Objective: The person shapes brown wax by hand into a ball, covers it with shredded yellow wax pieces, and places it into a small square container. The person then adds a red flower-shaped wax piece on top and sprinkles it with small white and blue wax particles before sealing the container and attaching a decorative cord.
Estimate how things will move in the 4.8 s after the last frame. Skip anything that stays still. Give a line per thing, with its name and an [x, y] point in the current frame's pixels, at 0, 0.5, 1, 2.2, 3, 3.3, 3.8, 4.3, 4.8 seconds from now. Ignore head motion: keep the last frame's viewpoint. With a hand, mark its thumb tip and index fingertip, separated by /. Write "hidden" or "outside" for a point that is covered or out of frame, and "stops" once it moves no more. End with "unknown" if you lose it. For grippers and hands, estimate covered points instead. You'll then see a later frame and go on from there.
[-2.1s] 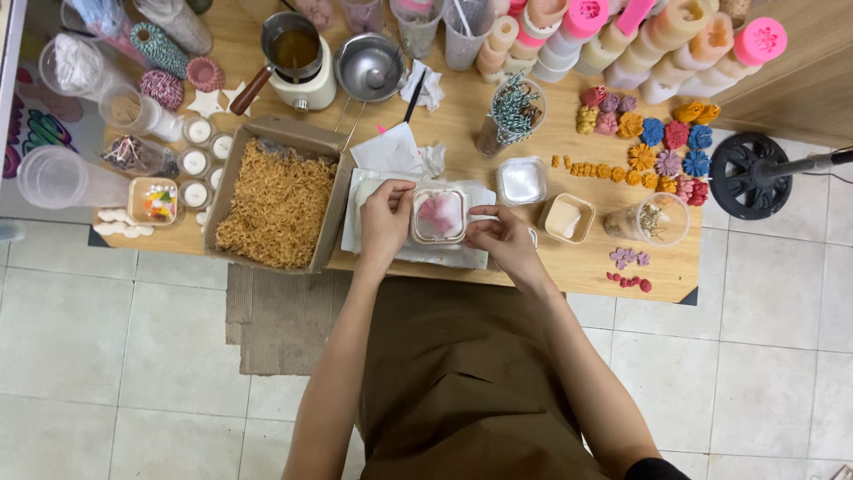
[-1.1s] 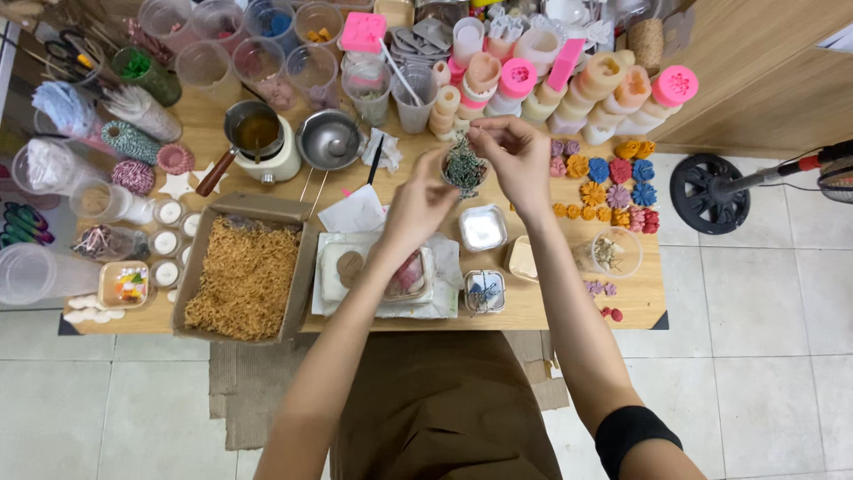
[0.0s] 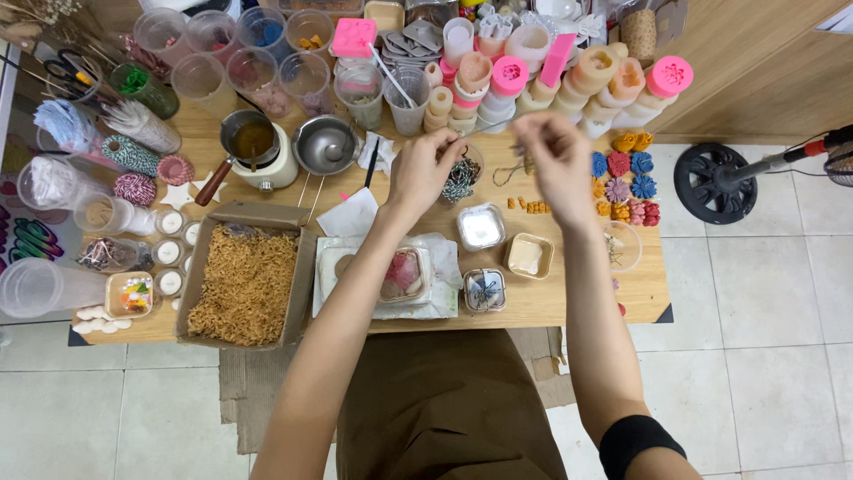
length of green and white striped cord: [508, 168] [749, 97] [716, 140] [500, 292] [501, 318] [492, 322] [431, 317] [396, 330] [404, 274]
left hand: [460, 144]/[458, 145] [457, 147]/[455, 148] [445, 140]/[442, 141] [484, 281]/[509, 293] [424, 337]/[406, 358] [376, 366]/[360, 381] [398, 329]/[390, 340] [382, 328]/[382, 293] [359, 275]/[351, 263]
right hand: [519, 128]/[515, 126] [811, 100]/[786, 103] outside [513, 277]/[496, 258] [574, 263]/[562, 274] [617, 257]/[612, 281] [454, 314]/[455, 307] [397, 329]/[399, 326] [446, 267]/[445, 268]

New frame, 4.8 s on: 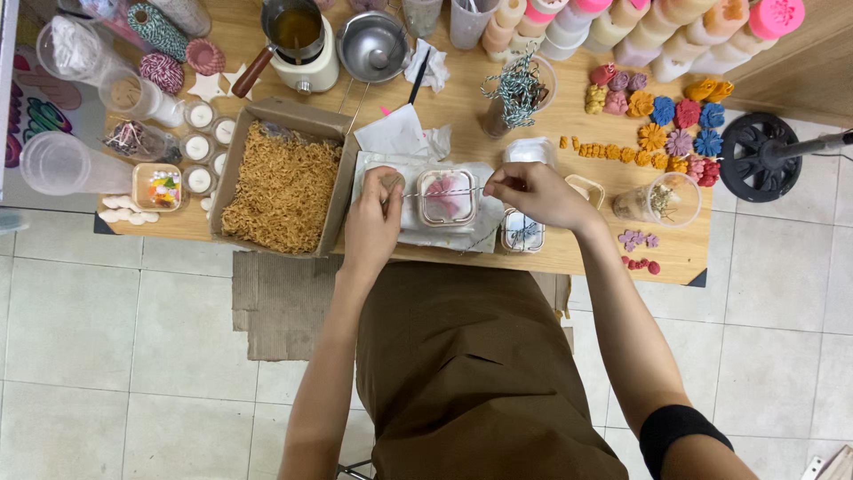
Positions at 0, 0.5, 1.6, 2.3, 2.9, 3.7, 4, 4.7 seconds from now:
square lidded container with red wax flower: [446, 197] [446, 197] [448, 200] [457, 204] [464, 217] [432, 163] [432, 163] [442, 170]
length of green and white striped cord: [446, 195] [445, 198] [450, 198] [464, 199] [458, 232] [438, 192] [438, 190] [444, 186]
left hand: [398, 190]/[391, 176] [402, 197]/[398, 185] [443, 202]/[453, 163] [456, 205]/[463, 200] [463, 215]/[455, 207] [426, 160]/[416, 160] [429, 155]/[417, 155] [435, 162]/[428, 153]
right hand: [493, 192]/[489, 194] [473, 209]/[485, 155] [457, 237]/[450, 164] [470, 245]/[457, 159] [468, 211]/[468, 199] [455, 225]/[457, 216] [448, 239]/[460, 230] [449, 247]/[461, 245]

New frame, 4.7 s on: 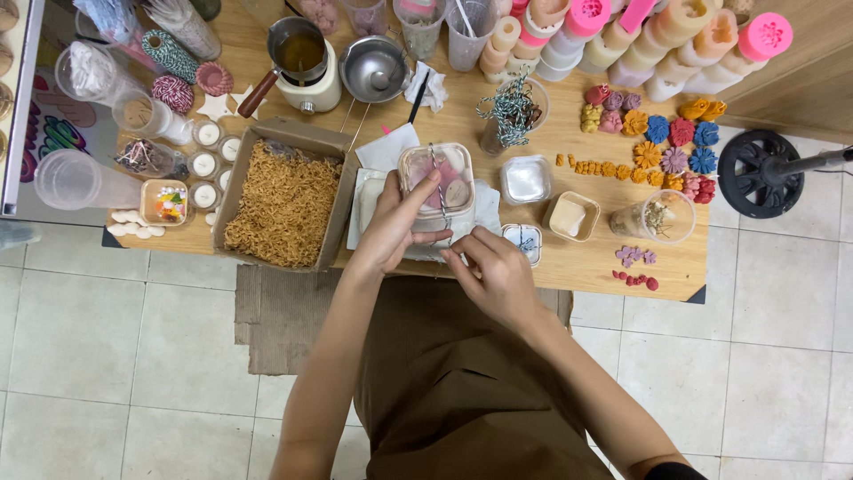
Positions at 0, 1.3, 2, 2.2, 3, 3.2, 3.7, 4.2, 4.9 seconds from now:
square lidded container with red wax flower: [439, 181] [448, 198] [442, 221] [443, 221] [450, 217] [452, 216] [450, 215] [447, 236] [438, 215]
length of green and white striped cord: [441, 197] [448, 202] [441, 221] [442, 221] [450, 215] [452, 214] [451, 214] [450, 236] [438, 215]
left hand: [433, 174]/[427, 166] [443, 192]/[437, 176] [437, 216]/[425, 198] [436, 216]/[427, 200] [447, 254]/[434, 210] [450, 257]/[449, 229] [451, 250]/[450, 232] [407, 225]/[428, 224] [422, 213]/[414, 196]
right hand: [446, 256]/[458, 254] [442, 255]/[439, 214] [472, 226]/[455, 228] [473, 220]/[455, 224] [468, 211]/[461, 207] [470, 208]/[465, 209] [465, 208]/[465, 210] [462, 228]/[460, 215] [447, 211]/[464, 206]

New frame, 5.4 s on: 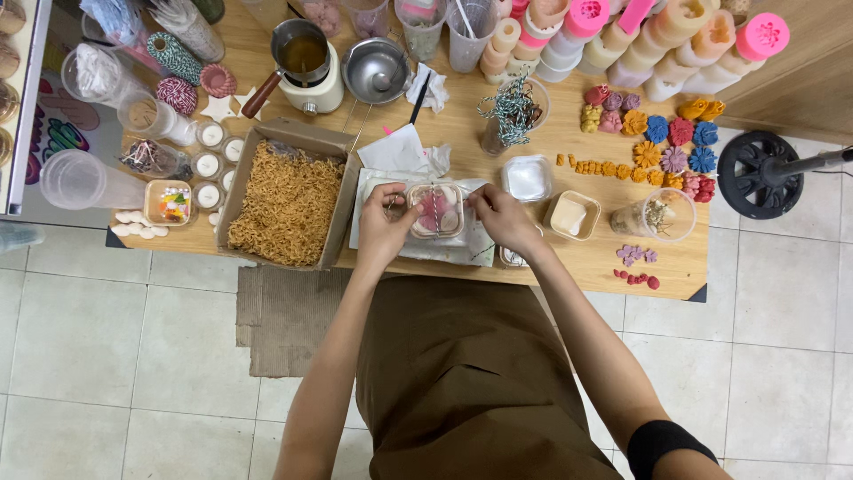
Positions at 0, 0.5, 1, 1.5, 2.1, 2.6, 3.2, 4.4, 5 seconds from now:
length of green and white striped cord: [436, 211] [434, 212] [434, 211] [434, 212] [438, 212] [438, 197] [432, 179] [434, 198] [436, 206]
left hand: [421, 210]/[403, 191] [418, 205]/[399, 185] [396, 211]/[389, 214] [403, 182]/[402, 195] [426, 191]/[428, 187] [443, 193]/[447, 177] [432, 182]/[440, 170] [426, 198]/[426, 187] [403, 247]/[401, 240]
right hand: [473, 197]/[476, 206] [441, 241]/[442, 182] [446, 242]/[441, 181] [443, 243]/[439, 181] [479, 191]/[476, 163] [422, 155]/[406, 138] [446, 173]/[441, 172] [439, 197]/[433, 191] [467, 173]/[462, 179]

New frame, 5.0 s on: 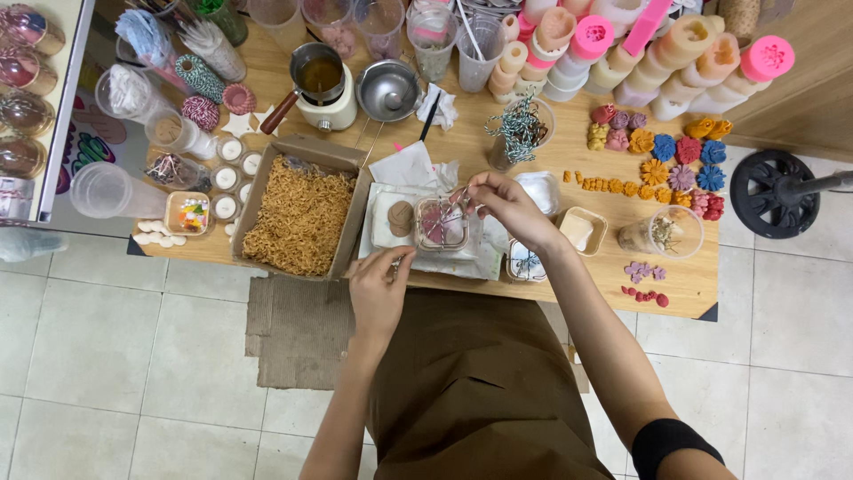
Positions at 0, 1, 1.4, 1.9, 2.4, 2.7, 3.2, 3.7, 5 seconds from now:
left hand: [410, 261]/[408, 254] [388, 245]/[396, 244] [392, 248]/[398, 250] [384, 246]/[393, 245] [391, 248]/[396, 248] [417, 259]/[406, 247] [432, 246]/[428, 252] [425, 243]/[409, 241] [425, 226]/[418, 226]
right hand: [473, 190]/[469, 195] [496, 204]/[490, 207] [485, 191]/[481, 191] [481, 194]/[478, 195] [486, 201]/[487, 195] [492, 214]/[497, 214] [462, 259]/[460, 243] [476, 241]/[477, 224] [459, 211]/[460, 198]

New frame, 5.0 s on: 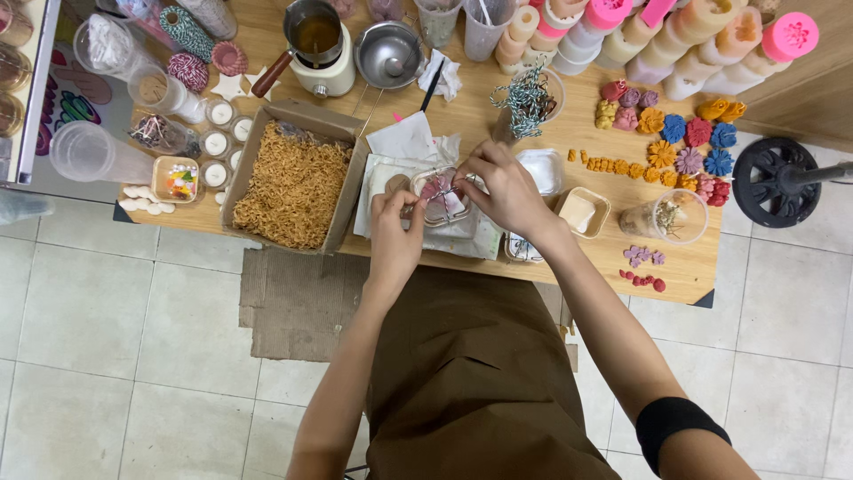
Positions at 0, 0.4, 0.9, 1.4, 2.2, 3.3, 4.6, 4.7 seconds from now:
left hand: [424, 201]/[417, 201] [423, 214]/[418, 215] [438, 221]/[433, 221] [442, 192]/[446, 193] [444, 194]/[442, 184] [453, 197]/[450, 188] stops

